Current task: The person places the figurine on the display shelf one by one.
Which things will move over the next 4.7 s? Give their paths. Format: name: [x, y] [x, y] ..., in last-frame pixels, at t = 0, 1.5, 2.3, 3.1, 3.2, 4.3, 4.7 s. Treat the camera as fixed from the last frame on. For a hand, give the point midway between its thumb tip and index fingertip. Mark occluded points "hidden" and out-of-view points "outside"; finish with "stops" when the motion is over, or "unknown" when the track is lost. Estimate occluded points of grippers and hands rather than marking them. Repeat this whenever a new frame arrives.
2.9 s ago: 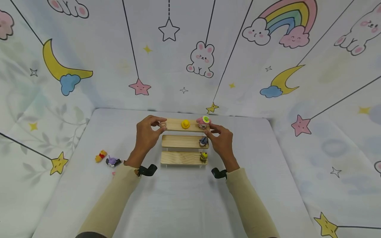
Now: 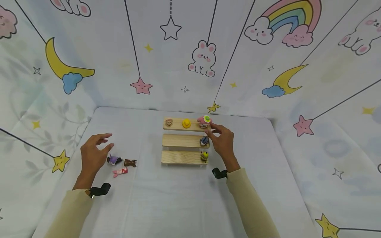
yellow bear figurine with red shirt: hidden [105, 154] [116, 143] [138, 135] [140, 133] [175, 135] [184, 138]
left hand: [112, 139] [105, 154] [116, 142] [139, 133] [143, 132] [179, 134] [189, 137]

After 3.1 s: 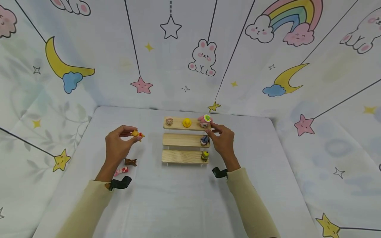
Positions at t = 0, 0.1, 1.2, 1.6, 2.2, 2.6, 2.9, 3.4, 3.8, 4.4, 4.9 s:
yellow bear figurine with red shirt: [138, 134] [141, 133] [175, 134] [184, 137] stops
left hand: [139, 133] [143, 131] [180, 133] [189, 136] [193, 137] [192, 137] [183, 138] [162, 144] [144, 151] [133, 162] [132, 160]

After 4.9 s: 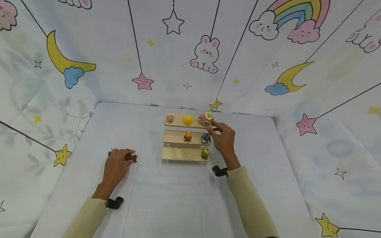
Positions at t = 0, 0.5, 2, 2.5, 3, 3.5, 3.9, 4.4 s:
brown deer figurine: [131, 157] [132, 151] [148, 137] [160, 133] [169, 133] stops
left hand: [133, 156] [132, 149] [152, 137] [164, 134] [173, 133] [173, 132] [166, 133] [147, 137]

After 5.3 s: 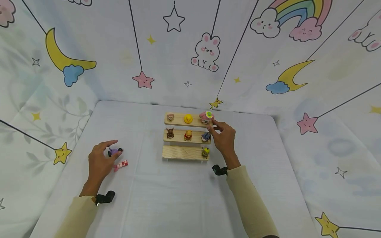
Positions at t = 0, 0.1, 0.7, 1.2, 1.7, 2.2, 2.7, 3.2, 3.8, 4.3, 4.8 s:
purple and black figurine: [114, 152] [114, 152] [113, 153] [116, 152] [123, 151] [124, 148] [141, 144] [160, 145] [176, 149] [186, 151] [187, 151]
left hand: [118, 148] [117, 148] [115, 155] [118, 153] [127, 151] [127, 150] [144, 146] [164, 146] [180, 151] [189, 153] [190, 152]

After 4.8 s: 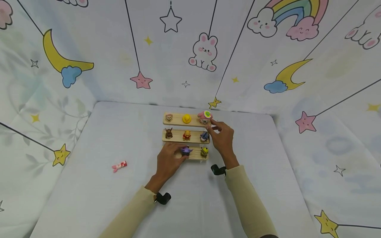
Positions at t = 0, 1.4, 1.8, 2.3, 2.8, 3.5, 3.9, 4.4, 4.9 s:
pink and red rabbit figurine: [120, 166] [120, 166] [120, 167] [121, 167] [133, 157] [164, 147] [168, 149] stops
left hand: [189, 152] [119, 161] [120, 166] [123, 168] [136, 156] [168, 148] [172, 149] [172, 149] [161, 149]

